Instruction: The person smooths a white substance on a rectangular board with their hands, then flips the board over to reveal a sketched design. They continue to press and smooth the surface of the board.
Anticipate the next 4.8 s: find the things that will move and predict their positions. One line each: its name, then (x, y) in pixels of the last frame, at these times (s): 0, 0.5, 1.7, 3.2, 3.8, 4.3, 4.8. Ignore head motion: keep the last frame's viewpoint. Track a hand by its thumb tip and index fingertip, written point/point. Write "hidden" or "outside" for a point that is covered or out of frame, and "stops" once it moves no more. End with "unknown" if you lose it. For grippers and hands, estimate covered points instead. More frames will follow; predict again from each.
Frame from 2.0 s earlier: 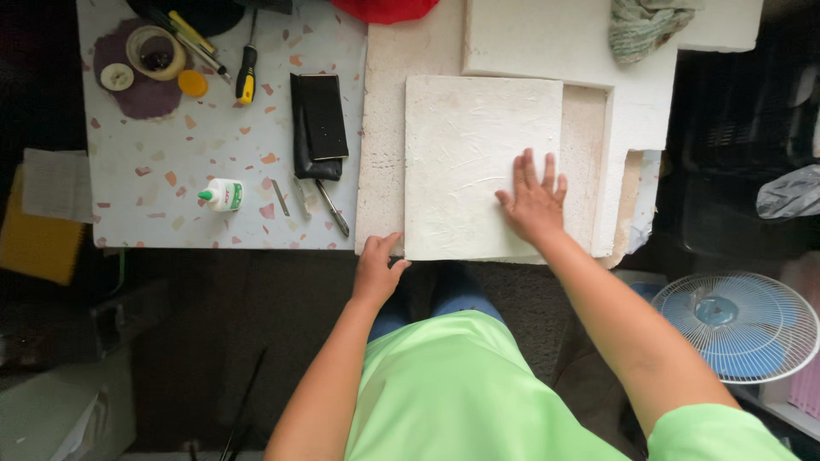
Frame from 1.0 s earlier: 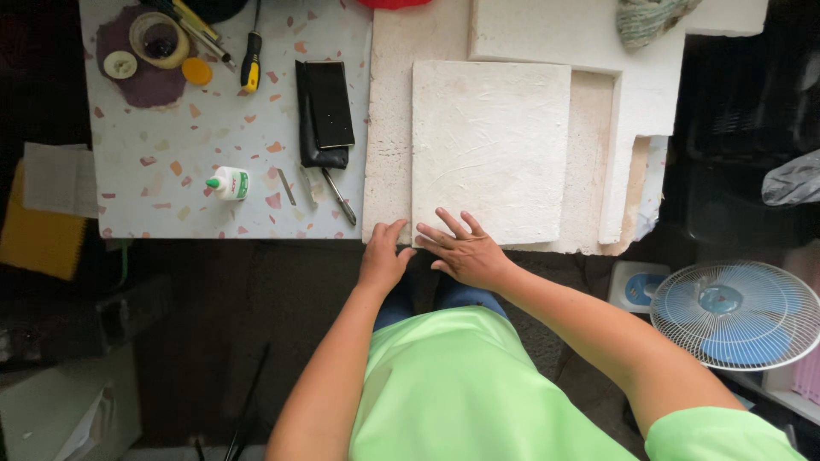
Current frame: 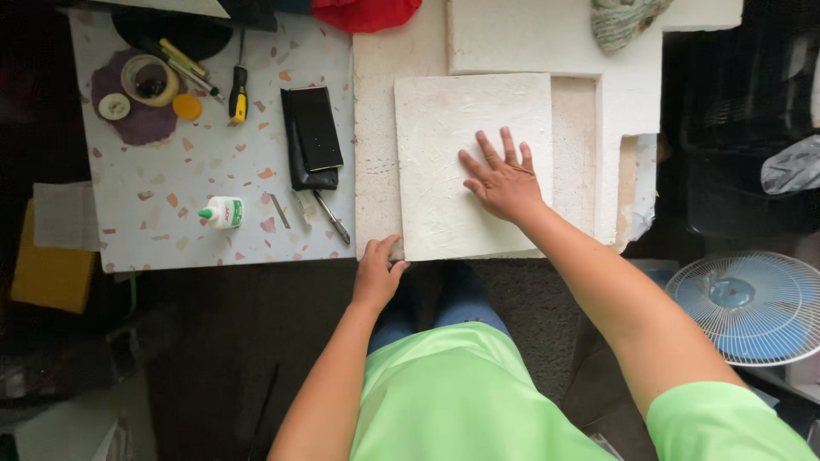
right hand: (464, 183)/(462, 155) (453, 246)/(437, 224) (426, 202)/(411, 179) (430, 224)/(411, 208) (414, 99)/(412, 75) (406, 114)/(401, 90) (406, 119)/(406, 93)

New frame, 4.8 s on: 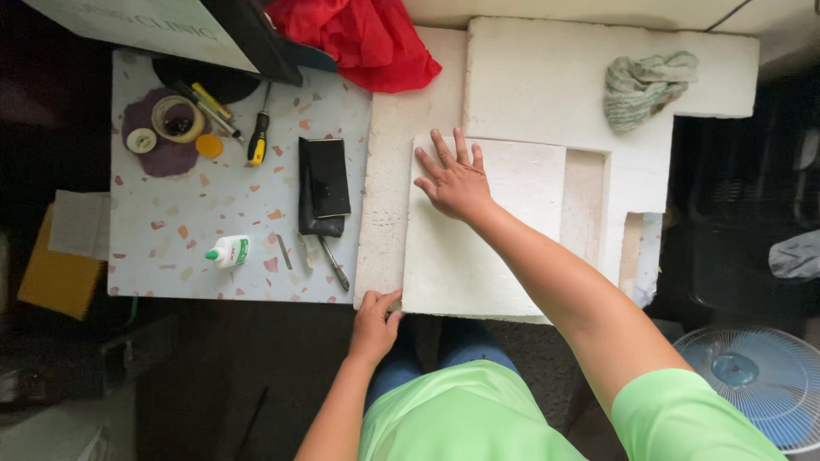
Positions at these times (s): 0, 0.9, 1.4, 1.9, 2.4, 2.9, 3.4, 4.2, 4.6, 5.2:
left hand: (398, 314)/(399, 293) (416, 198)/(416, 173) (417, 202)/(416, 176) stops
right hand: (415, 180)/(418, 154) (447, 197)/(449, 172) (534, 174)/(545, 152) (558, 165)/(560, 145) (568, 194)/(560, 174) (565, 295)/(550, 275) (566, 169)/(557, 143) (562, 257)/(545, 235) (564, 313)/(546, 290) (542, 274)/(523, 250)

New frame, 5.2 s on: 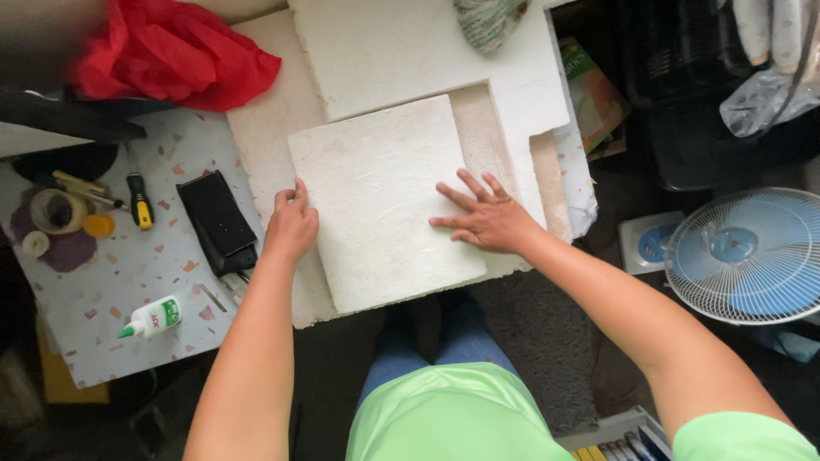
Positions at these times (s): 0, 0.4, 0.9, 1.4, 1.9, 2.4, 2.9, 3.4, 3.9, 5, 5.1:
white rectangular foam board: (388, 202) (388, 202) (388, 212) (387, 214) (377, 225) (379, 224) (383, 224) (368, 271) (366, 285) (371, 272) (370, 272)
left hand: (307, 214)/(302, 185) (308, 211)/(300, 184) (308, 214)/(301, 185) (307, 210)/(300, 182) (322, 313)/(319, 299) (413, 331)/(412, 312) (449, 310)/(434, 286) (359, 346)/(368, 297) (350, 368)/(362, 317) (330, 355)/(352, 306) (328, 347)/(347, 307)
right hand: (448, 239)/(429, 219) (417, 142)/(405, 123) (430, 253)/(416, 231) (442, 311)/(431, 289) (504, 221)/(433, 238) (443, 257)/(434, 230) (456, 304)/(427, 289) (440, 340)/(406, 323) (421, 229)/(403, 214) (426, 178)/(420, 161) (420, 180)/(416, 160)

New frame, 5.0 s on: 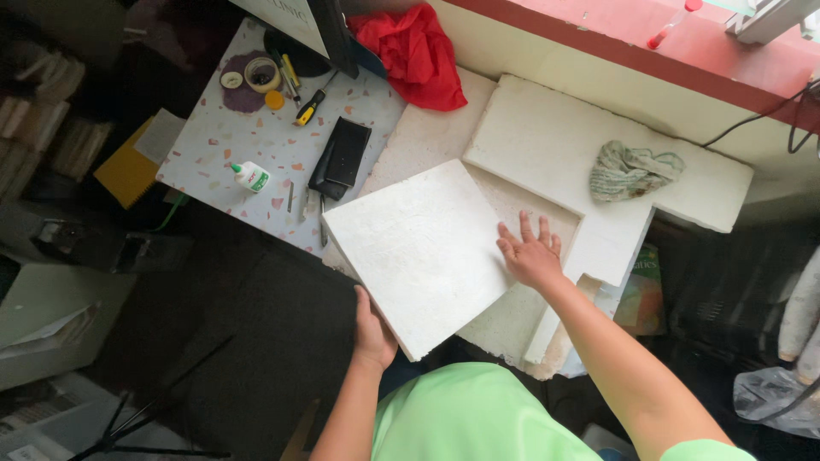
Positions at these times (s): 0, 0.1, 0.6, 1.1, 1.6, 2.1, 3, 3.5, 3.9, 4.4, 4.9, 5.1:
white rectangular foam board: (429, 254) (428, 253) (426, 251) (427, 251) (421, 250) (423, 249) (420, 251) (419, 248) (413, 259) (409, 251) (418, 260) (417, 260)
left hand: (356, 282)/(388, 271) (359, 277)/(384, 268) (347, 269)/(380, 257) (352, 265)/(381, 259) (348, 258)/(374, 249) (349, 256)/(374, 250) (338, 252)/(350, 254) (336, 249)/(358, 249) (332, 266)/(341, 267) (328, 256)/(343, 254) (336, 259)/(344, 260) (336, 258)/(343, 258)
right hand: (497, 238)/(499, 228) (493, 236)/(498, 224) (379, 311)/(369, 283) (491, 236)/(492, 226) (366, 299)/(358, 268) (484, 229)/(489, 218) (476, 214)/(478, 207) (352, 254)/(348, 233) (450, 209)/(450, 197) (339, 238)/(347, 213) (435, 193)/(438, 185) (463, 186)/(475, 182)

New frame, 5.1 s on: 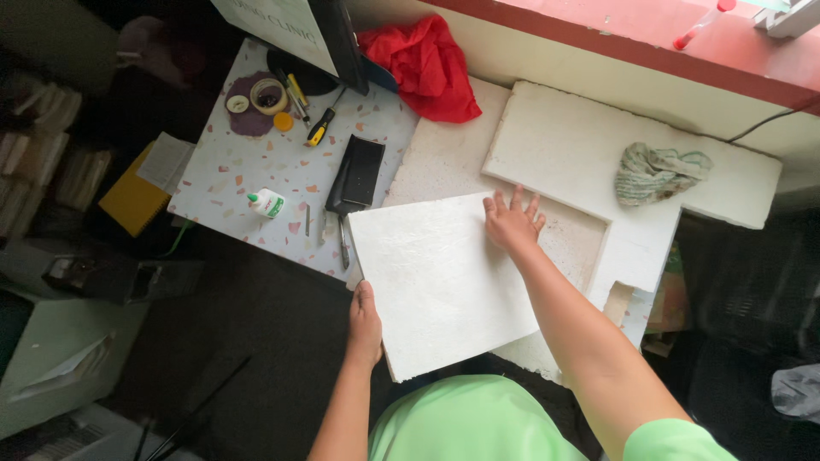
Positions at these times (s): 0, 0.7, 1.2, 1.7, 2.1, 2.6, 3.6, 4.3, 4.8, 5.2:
white rectangular foam board: (445, 280) (445, 279) (444, 281) (438, 267) (418, 228) (321, 139) (416, 224) (458, 184) (449, 211) (442, 257)
left hand: (361, 283)/(366, 280) (358, 278)/(369, 277) (354, 279)/(361, 279) (354, 260)/(359, 262) (332, 221)/(341, 225) (223, 179)/(246, 177) (324, 215)/(340, 218) (357, 154)/(378, 161) (357, 173)/(373, 179) (361, 202)/(370, 216)
right hand: (484, 199)/(494, 193) (376, 227)/(373, 213) (489, 199)/(497, 192) (353, 239)/(352, 215) (485, 188)/(480, 179) (602, 160)/(585, 148) (508, 237)/(509, 225) (486, 276)/(494, 251) (486, 309)/(504, 278) (489, 326)/(495, 314)

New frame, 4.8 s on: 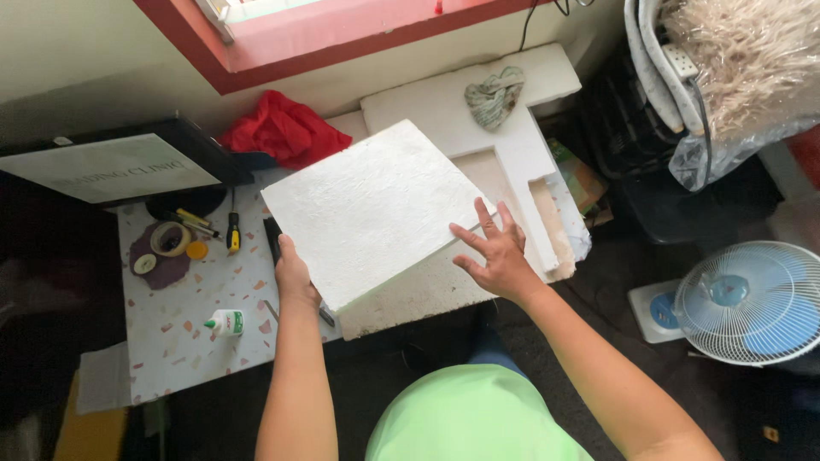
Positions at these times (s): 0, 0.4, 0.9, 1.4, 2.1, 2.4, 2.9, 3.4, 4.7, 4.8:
white rectangular foam board: (377, 214) (397, 251) (396, 245) (404, 247) (398, 214) (375, 203) (425, 231) (414, 237) (458, 267) (463, 266)
left hand: (286, 232)/(303, 233) (305, 256)/(322, 266) (304, 256)/(321, 263) (312, 253)/(328, 260) (314, 239)/(332, 241) (297, 245)/(310, 243) (344, 243)/(364, 242) (321, 255)/(340, 256) (368, 254)/(391, 256) (364, 260)/(381, 259)
right hand: (453, 257)/(449, 228) (468, 273)/(465, 260) (465, 263)/(466, 257) (484, 248)/(498, 234) (376, 327)/(363, 301) (391, 321)/(397, 270) (401, 281)/(391, 253) (553, 205)/(473, 215) (404, 238)/(396, 218) (394, 260)/(383, 236)

